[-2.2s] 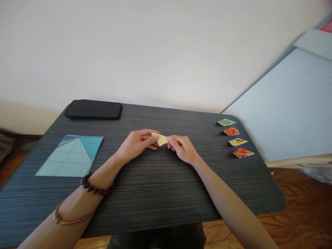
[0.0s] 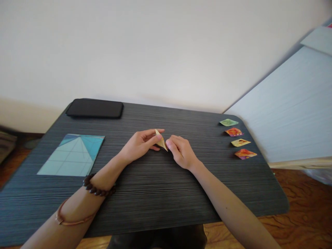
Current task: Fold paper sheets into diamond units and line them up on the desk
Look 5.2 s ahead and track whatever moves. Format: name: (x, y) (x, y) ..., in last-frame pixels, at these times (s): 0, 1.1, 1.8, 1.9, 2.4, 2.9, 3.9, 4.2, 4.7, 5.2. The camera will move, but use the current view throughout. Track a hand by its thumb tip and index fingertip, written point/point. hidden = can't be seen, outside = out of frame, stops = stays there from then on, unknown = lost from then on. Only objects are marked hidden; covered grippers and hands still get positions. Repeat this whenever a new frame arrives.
left hand: (162, 137)/(166, 134) (163, 143)/(167, 147) (159, 143)/(163, 137) (159, 142)/(160, 135) (156, 142)/(160, 137) (157, 143)/(161, 135) (161, 139)/(161, 133) (160, 138)/(161, 132) (161, 140)/(160, 134) (162, 142)/(162, 142)
right hand: (167, 142)/(169, 152) (163, 147)/(165, 154) (165, 145)/(168, 151) (165, 144)/(168, 151) (166, 143)/(166, 147) (166, 142)/(170, 149) (166, 142)/(167, 144) (167, 142)/(162, 138) (168, 143)/(165, 140) (166, 141)/(165, 141)

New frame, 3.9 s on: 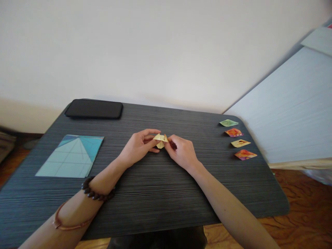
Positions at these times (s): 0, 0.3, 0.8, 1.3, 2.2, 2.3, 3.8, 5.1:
yellow folded paper: (161, 140) (158, 138) (158, 139) (162, 143) (162, 144) (162, 144) (162, 141) (164, 132)
left hand: (161, 139)/(161, 133) (160, 139)/(160, 133) (161, 141)/(160, 134) (162, 143)/(162, 142) (166, 151)/(165, 152) (166, 150)/(165, 151) (160, 137)/(159, 139) (152, 128)/(150, 129)
right hand: (166, 143)/(167, 145) (167, 142)/(162, 138) (168, 143)/(165, 140) (166, 142)/(165, 142) (165, 141)/(164, 144) (165, 141)/(164, 142) (160, 148)/(165, 151) (178, 132)/(176, 133)

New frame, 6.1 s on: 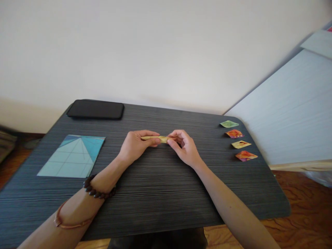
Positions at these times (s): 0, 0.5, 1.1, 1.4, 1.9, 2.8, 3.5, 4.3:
left hand: (160, 139)/(159, 135) (160, 141)/(160, 140) (161, 145)/(159, 146) (161, 145)/(159, 146) (156, 145)/(157, 144) (151, 144)/(158, 145) (158, 144)/(157, 145) (156, 144)/(158, 144)
right hand: (169, 142)/(171, 137) (168, 142)/(169, 140) (166, 144)/(167, 143) (165, 145)/(167, 145) (172, 145)/(171, 146) (169, 146)/(166, 145) (166, 146)/(162, 143) (168, 146)/(163, 145)

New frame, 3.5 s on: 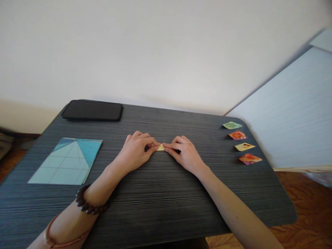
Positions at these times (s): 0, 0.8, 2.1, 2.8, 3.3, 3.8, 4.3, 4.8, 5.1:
right hand: (167, 149)/(163, 146) (169, 149)/(164, 148) (170, 148)/(169, 149) (170, 150)/(169, 145) (172, 149)/(169, 149) (169, 148)/(165, 146) (167, 148)/(167, 148) (166, 148)/(165, 147) (166, 148)/(164, 147)

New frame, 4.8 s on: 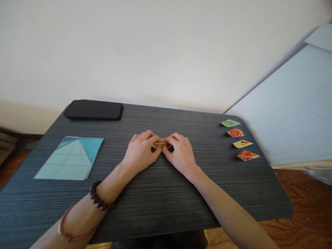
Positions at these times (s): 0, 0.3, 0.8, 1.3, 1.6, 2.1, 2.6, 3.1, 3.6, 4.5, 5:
yellow folded paper: (161, 144) (160, 144) (162, 143) (160, 144) (162, 142) (160, 142) (161, 140) (165, 139) (164, 141) (253, 171) (252, 168)
left hand: (159, 145)/(161, 144) (159, 145)/(161, 144) (158, 145)/(158, 145) (158, 146)/(160, 140) (151, 144)/(152, 140) (152, 143)/(151, 142) (152, 142)/(151, 135) (151, 138)/(152, 137) (153, 140)/(152, 136) (167, 151)/(165, 150) (167, 151)/(166, 150)
right hand: (165, 145)/(164, 144) (165, 145)/(163, 144) (165, 145)/(164, 146) (165, 150)/(166, 142) (168, 147)/(169, 141) (172, 142)/(169, 143) (174, 138)/(171, 138) (181, 133)/(179, 138) (177, 137)/(174, 137) (273, 173)/(270, 166) (273, 173)/(271, 166)

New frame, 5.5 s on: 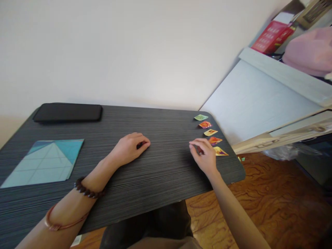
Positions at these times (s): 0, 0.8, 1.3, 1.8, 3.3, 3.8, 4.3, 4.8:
blue patterned paper sheet: (46, 162) (46, 162) (35, 164) (32, 157) (142, 137) (144, 138) (142, 137) (142, 136)
left hand: (150, 144)/(150, 145) (96, 146)/(86, 139) (75, 148)/(76, 145) (76, 143)/(71, 141) (133, 125)/(139, 128) (139, 130)/(140, 132) stops
right hand: (193, 147)/(190, 144) (146, 136)/(143, 133) (141, 139)/(139, 133) (140, 139)/(138, 134) (158, 139)/(145, 134) (152, 136)/(153, 135) (151, 138)/(152, 133) (151, 139)/(152, 133)

